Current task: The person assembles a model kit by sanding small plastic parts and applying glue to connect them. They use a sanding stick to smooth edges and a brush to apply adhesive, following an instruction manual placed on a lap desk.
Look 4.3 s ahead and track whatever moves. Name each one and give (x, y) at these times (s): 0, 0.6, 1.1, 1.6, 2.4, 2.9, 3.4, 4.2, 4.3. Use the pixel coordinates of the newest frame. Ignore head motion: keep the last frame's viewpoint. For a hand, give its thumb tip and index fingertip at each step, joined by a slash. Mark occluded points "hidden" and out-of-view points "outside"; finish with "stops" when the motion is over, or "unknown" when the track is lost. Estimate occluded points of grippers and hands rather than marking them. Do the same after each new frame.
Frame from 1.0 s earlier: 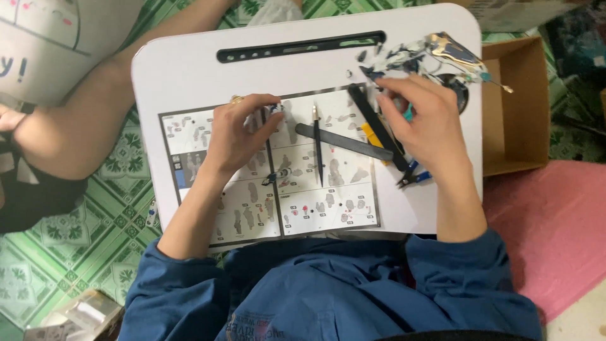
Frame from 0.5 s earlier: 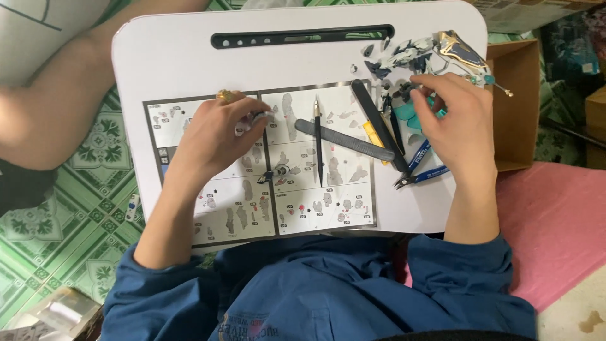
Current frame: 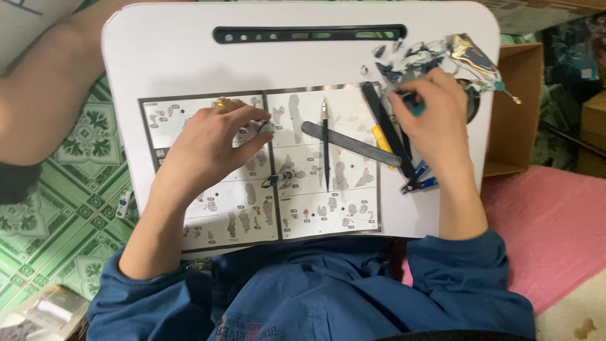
pointed navy and white model part: (277, 179) (276, 169) (252, 157) stops
dark and white model joint assembly: (402, 96) (347, 146) (316, 180) (314, 194) (336, 181) (328, 184) (314, 167) stops
left hand: (264, 140)/(267, 120) (266, 177)/(266, 173) (304, 196)/(291, 171) (307, 200)/(293, 197) (233, 153)/(237, 185) (288, 160)/(281, 187) (294, 171)/(299, 204) (356, 270)/(359, 225) (358, 273)/(362, 227)
right hand: (389, 97)/(401, 92) (334, 153)/(338, 144) (312, 195)/(307, 179) (306, 207)/(302, 205) (330, 182)/(323, 171) (324, 194)/(317, 167) (314, 169)/(311, 156) (352, 245)/(362, 229) (352, 247)/(364, 231)

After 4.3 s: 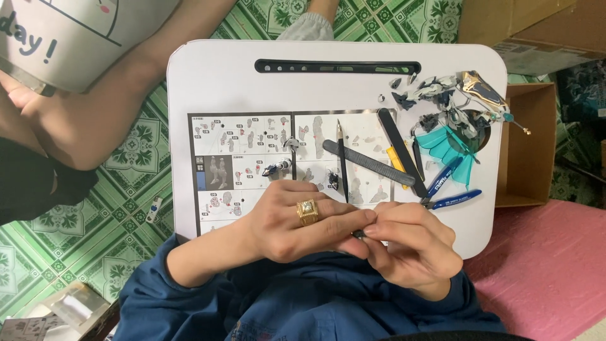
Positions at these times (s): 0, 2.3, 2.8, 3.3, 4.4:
black hobby knife: (342, 161) (342, 161) (342, 161) (343, 162) (463, 237)
tiny dark grey plastic piece: (358, 233) hidden hidden hidden (377, 242)
right hand: (362, 237)/(373, 225) (368, 160)/(342, 141) (355, 154)/(339, 146) (364, 150)/(344, 139) (436, 221)/(432, 200)

